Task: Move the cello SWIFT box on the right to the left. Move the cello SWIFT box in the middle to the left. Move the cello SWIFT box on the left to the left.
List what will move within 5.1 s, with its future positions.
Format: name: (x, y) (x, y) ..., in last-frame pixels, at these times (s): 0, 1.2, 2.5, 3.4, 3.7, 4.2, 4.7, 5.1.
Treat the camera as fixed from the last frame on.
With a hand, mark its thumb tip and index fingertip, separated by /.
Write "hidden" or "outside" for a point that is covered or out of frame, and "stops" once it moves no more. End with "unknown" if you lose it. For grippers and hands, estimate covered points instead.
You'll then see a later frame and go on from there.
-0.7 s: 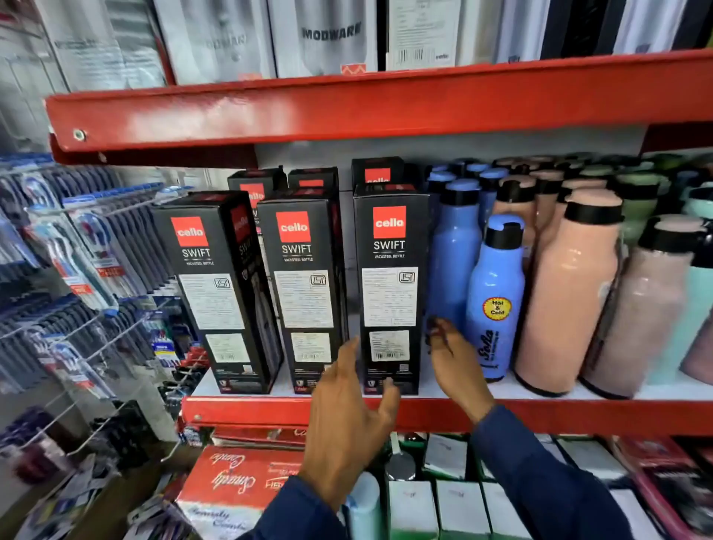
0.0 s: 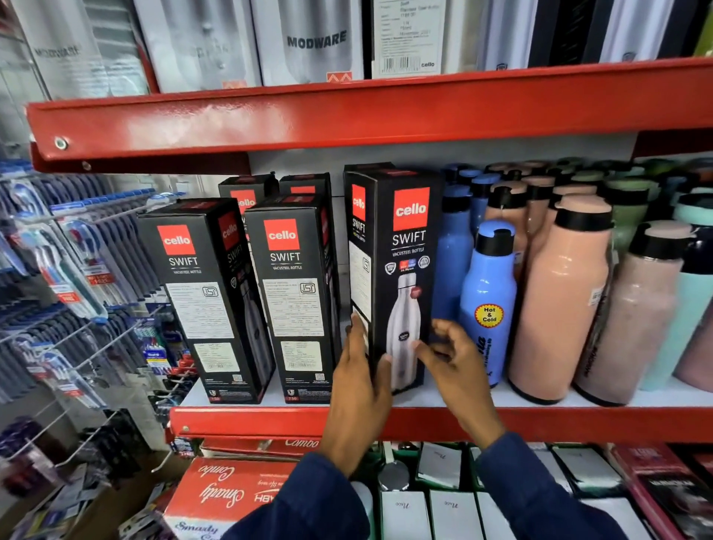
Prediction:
black cello SWIFT bottle box: (211, 301) (211, 301) (211, 301) (211, 301) (209, 300) (203, 285) (227, 300) (220, 302)
left hand: (390, 355)/(360, 309) (305, 365)/(265, 331) (288, 357)/(278, 315) (212, 363)/(186, 341) (243, 353)/(182, 324) (183, 347)/(181, 296) (200, 368)/(208, 329) (204, 382)/(208, 367)
right hand: (414, 344)/(423, 323) (336, 376)/(337, 328) (325, 363)/(336, 335) (278, 370)/(268, 338) (245, 347)/(241, 313) (228, 339)/(241, 315) (244, 368)/(257, 345) (239, 387)/(246, 362)

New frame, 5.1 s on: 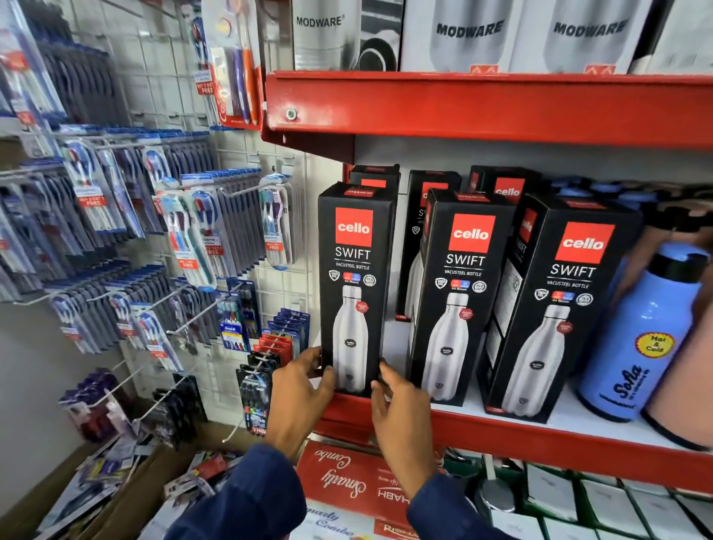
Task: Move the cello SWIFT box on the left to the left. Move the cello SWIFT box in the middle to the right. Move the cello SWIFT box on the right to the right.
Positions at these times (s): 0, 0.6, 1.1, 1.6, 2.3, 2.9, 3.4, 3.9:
black cello SWIFT bottle box: (457, 296) (457, 296) (457, 296) (454, 295) (443, 301) stops
left hand: (330, 367)/(331, 352) (327, 375)/(317, 354) (415, 394)/(407, 364) (443, 389)/(422, 352) (429, 398)/(403, 364) (529, 410)/(514, 370) (530, 406)/(518, 377) (528, 405)/(509, 388)
right hand: (372, 378)/(375, 353) (372, 388)/(378, 361) (473, 405)/(474, 382) (465, 403)/(466, 373) (462, 413)/(466, 384) (573, 422)/(572, 411) (568, 412)/(556, 386) (563, 416)/(560, 397)

